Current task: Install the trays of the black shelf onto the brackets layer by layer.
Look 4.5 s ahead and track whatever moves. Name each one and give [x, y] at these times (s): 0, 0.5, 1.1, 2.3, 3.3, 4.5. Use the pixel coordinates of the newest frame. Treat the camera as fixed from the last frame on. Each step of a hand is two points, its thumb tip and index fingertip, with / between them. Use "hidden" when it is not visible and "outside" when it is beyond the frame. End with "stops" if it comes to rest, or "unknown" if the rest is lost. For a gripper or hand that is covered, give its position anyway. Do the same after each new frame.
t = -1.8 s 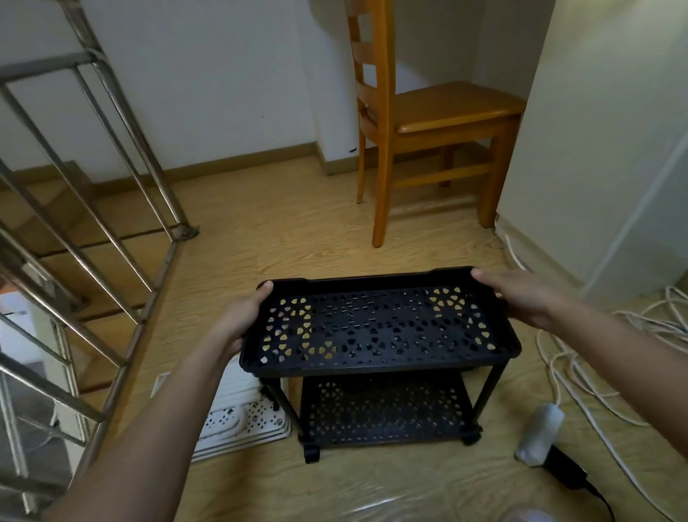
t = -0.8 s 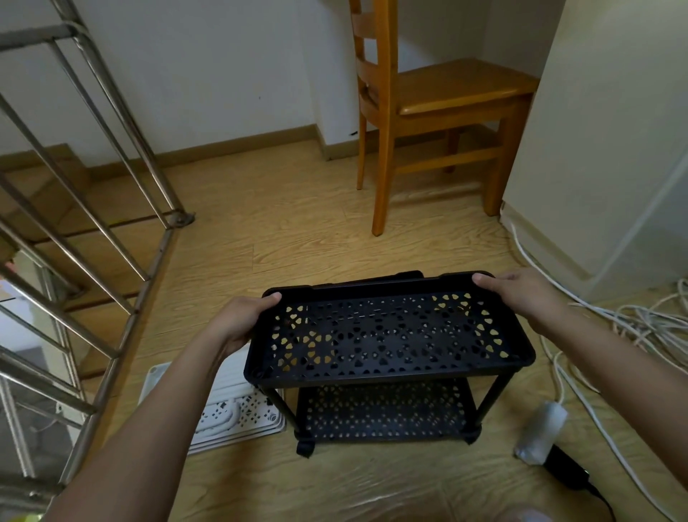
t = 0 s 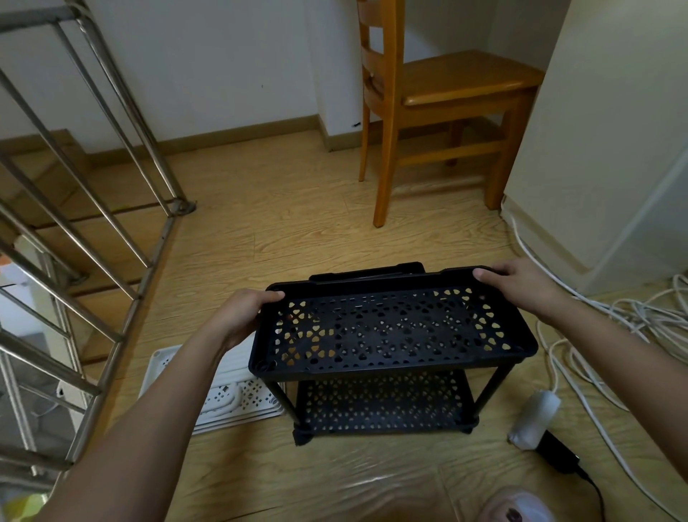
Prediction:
black two-tier plastic cart: [389, 349] [395, 354] [387, 350] [397, 348] [409, 351] [354, 330]
left hand: [284, 296]/[288, 304] [287, 294]/[302, 308] [252, 291]/[285, 307] [281, 388]/[288, 370] [302, 391]/[317, 388] [395, 372]/[385, 350]
right hand: [471, 269]/[471, 284] [478, 278]/[467, 285] [489, 288]/[485, 291] [368, 380]/[321, 362] [322, 386]/[293, 367] [458, 357]/[456, 327]

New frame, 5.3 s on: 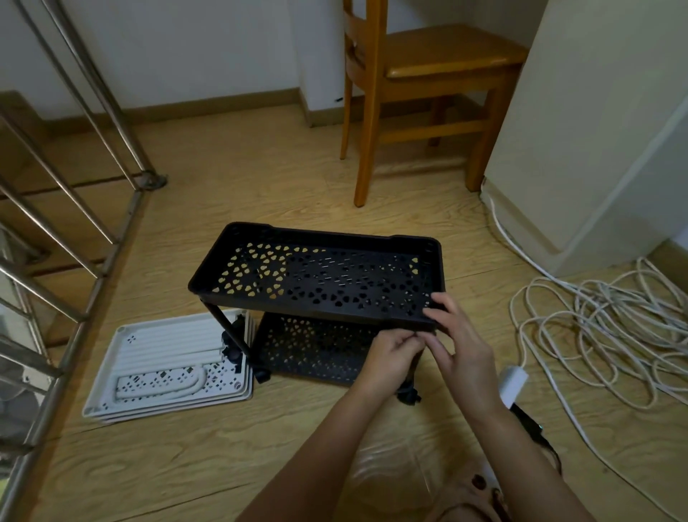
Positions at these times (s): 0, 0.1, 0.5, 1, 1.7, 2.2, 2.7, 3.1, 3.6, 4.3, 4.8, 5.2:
black two-tier plastic cart: [326, 303] [325, 303] [329, 303] [418, 316] [389, 366] [355, 376] [337, 339] [345, 323] [320, 340] [358, 376] [348, 356] [337, 361]
left hand: [421, 333]/[439, 345] [420, 328]/[439, 338] [417, 328]/[407, 326] [402, 221]/[420, 150] [381, 253]/[391, 211] [362, 278]/[373, 225] [372, 277]/[378, 198] [176, 241]/[216, 267] [288, 194]/[308, 260] [381, 235]/[397, 249] [427, 213]/[425, 239] [450, 221]/[428, 245]
right hand: [422, 335]/[423, 306] [419, 332]/[422, 306] [418, 336]/[415, 325] [452, 222]/[430, 228] [414, 244]/[401, 284] [386, 272]/[389, 326] [461, 246]/[448, 307] [514, 223]/[486, 284] [361, 177]/[340, 154] [430, 173]/[422, 216] [464, 176]/[464, 222] [472, 198]/[466, 228]

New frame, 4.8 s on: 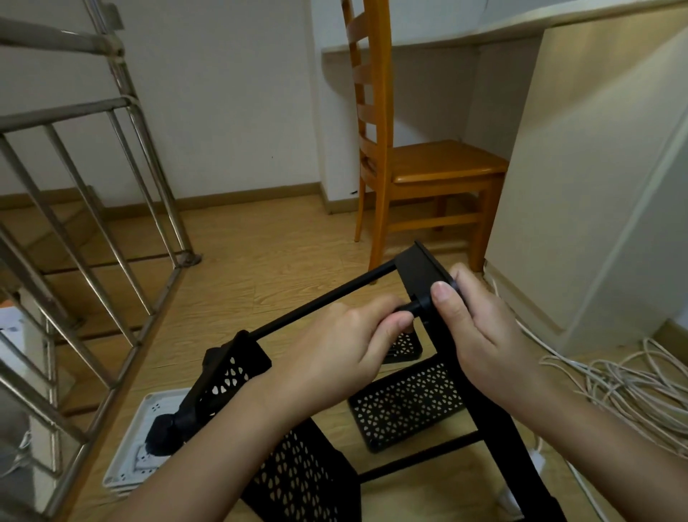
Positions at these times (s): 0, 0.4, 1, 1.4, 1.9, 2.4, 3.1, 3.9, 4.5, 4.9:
black two-tier plastic cart: [365, 404] [355, 405] [378, 421] [368, 416] [374, 412] [410, 434] [368, 442] [347, 420] [386, 439] [348, 431]
left hand: [416, 305]/[419, 321] [430, 311]/[421, 325] [365, 339]/[357, 369] [321, 291]/[314, 327] [298, 293]/[286, 277] [442, 394]/[451, 421] [429, 399]/[406, 430] [415, 424]/[387, 442] [436, 439]/[433, 466] [276, 344]/[271, 358]
right hand: [436, 284]/[440, 311] [441, 298]/[441, 316] [451, 284]/[454, 314] [439, 340]/[437, 341] [466, 307]/[482, 336] [446, 339]/[443, 354] [423, 362]/[421, 374] [429, 387]/[428, 401] [410, 408]/[424, 408] [424, 454]/[440, 447]

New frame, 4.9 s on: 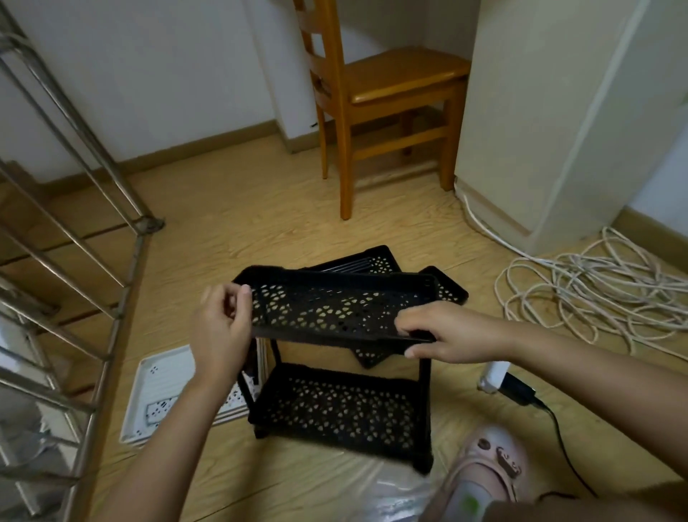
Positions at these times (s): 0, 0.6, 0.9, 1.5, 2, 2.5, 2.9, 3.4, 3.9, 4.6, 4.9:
black two-tier plastic cart: [339, 355] [363, 370] [408, 370] [408, 370] [408, 370] [408, 370] [408, 370] [408, 370] [408, 370] [408, 370] [365, 365]
bundle of black rods: hidden hidden hidden [346, 282] [346, 282] [349, 280] [347, 283] [358, 240] [400, 271] [363, 362] [324, 339]
black rod: hidden hidden hidden hidden hidden hidden hidden hidden hidden [226, 262] [114, 263]
left hand: [248, 286]/[247, 300] [285, 306]/[270, 329] [291, 264]/[280, 283] [334, 282]/[328, 269] [345, 292]/[342, 269] [342, 293]/[345, 272] [342, 293]/[341, 282] [353, 253]/[355, 244] [399, 307]/[401, 292] [225, 233]/[253, 241] [115, 233]/[145, 263]
right hand: [405, 357]/[418, 348] [407, 267]/[413, 263] [430, 244]/[429, 255] [418, 298]/[415, 287] [416, 293]/[419, 292] [415, 292]/[419, 292] [415, 293]/[420, 292] [413, 263]/[414, 270] [436, 248]/[422, 241] [350, 348]/[351, 302] [324, 341]/[328, 300]

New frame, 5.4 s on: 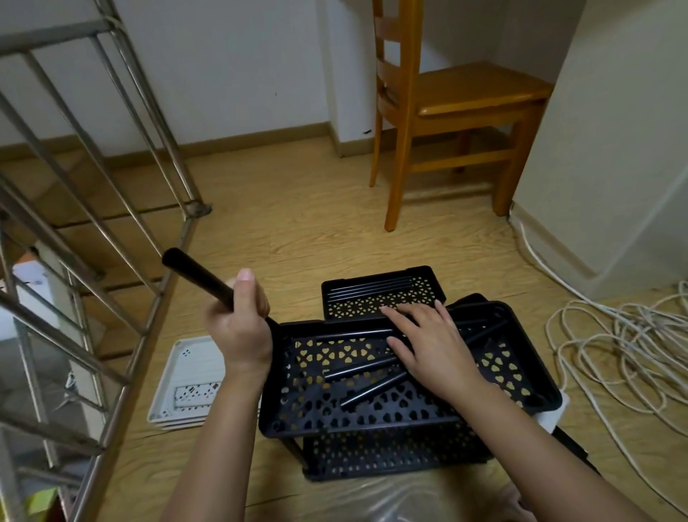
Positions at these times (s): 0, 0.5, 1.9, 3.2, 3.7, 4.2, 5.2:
black two-tier plastic cart: [400, 387] [401, 388] [398, 383] [374, 380] [365, 385] stops
black rod: [222, 292] [219, 262] [239, 257] [205, 261] [201, 248] stops
black rod: hidden hidden hidden [372, 334] [460, 207] [489, 203] [463, 209]
left hand: [249, 267]/[261, 311] [240, 246]/[230, 278] [271, 253]/[262, 283] [256, 260]/[242, 291] [288, 321]/[264, 345] [372, 311]/[362, 306] [369, 307]/[360, 313]
right hand: [389, 334]/[384, 306] [389, 338]/[384, 308] [371, 329]/[363, 299] [398, 329]/[394, 313] [427, 228]/[437, 257] [450, 238]/[478, 263] [439, 241]/[455, 276]

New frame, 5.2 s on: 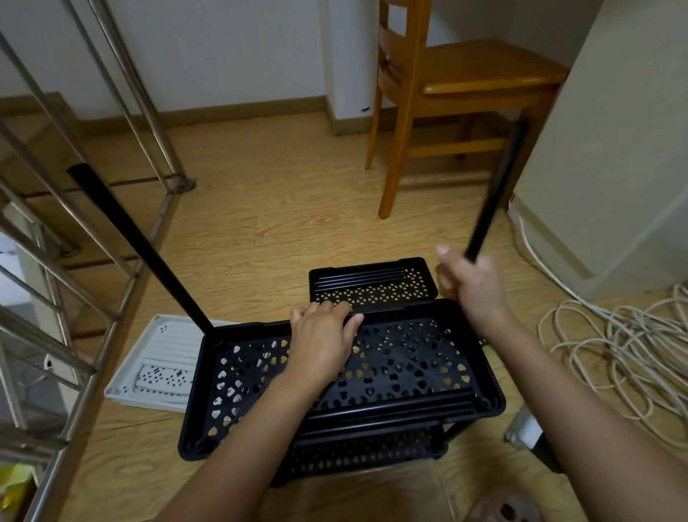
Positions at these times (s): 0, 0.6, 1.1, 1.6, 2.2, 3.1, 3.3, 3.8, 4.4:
black two-tier plastic cart: [346, 390] [347, 391] [342, 386] [345, 388] [345, 386] [359, 358] [361, 348] [360, 344] [364, 342]
black rod: [486, 219] [488, 225] [477, 212] [500, 214] [507, 209] stops
black rod: hidden hidden hidden hidden [364, 406] [94, 289] [66, 324] [78, 328] [171, 277]
left hand: [358, 309]/[348, 313] [362, 307]/[349, 308] [364, 300]/[356, 307] [387, 339]/[386, 331] [393, 407]/[378, 389] [87, 293]/[141, 292] [82, 289]/[138, 339] [107, 289]/[147, 343] [201, 265]/[215, 305]
right hand: [440, 241]/[457, 282] [434, 250]/[442, 267] [423, 277]/[443, 278] [421, 288]/[454, 288] [450, 293]/[469, 275] [354, 399]/[355, 363] [360, 377]/[351, 344] [359, 372]/[352, 344] [358, 369]/[352, 340]

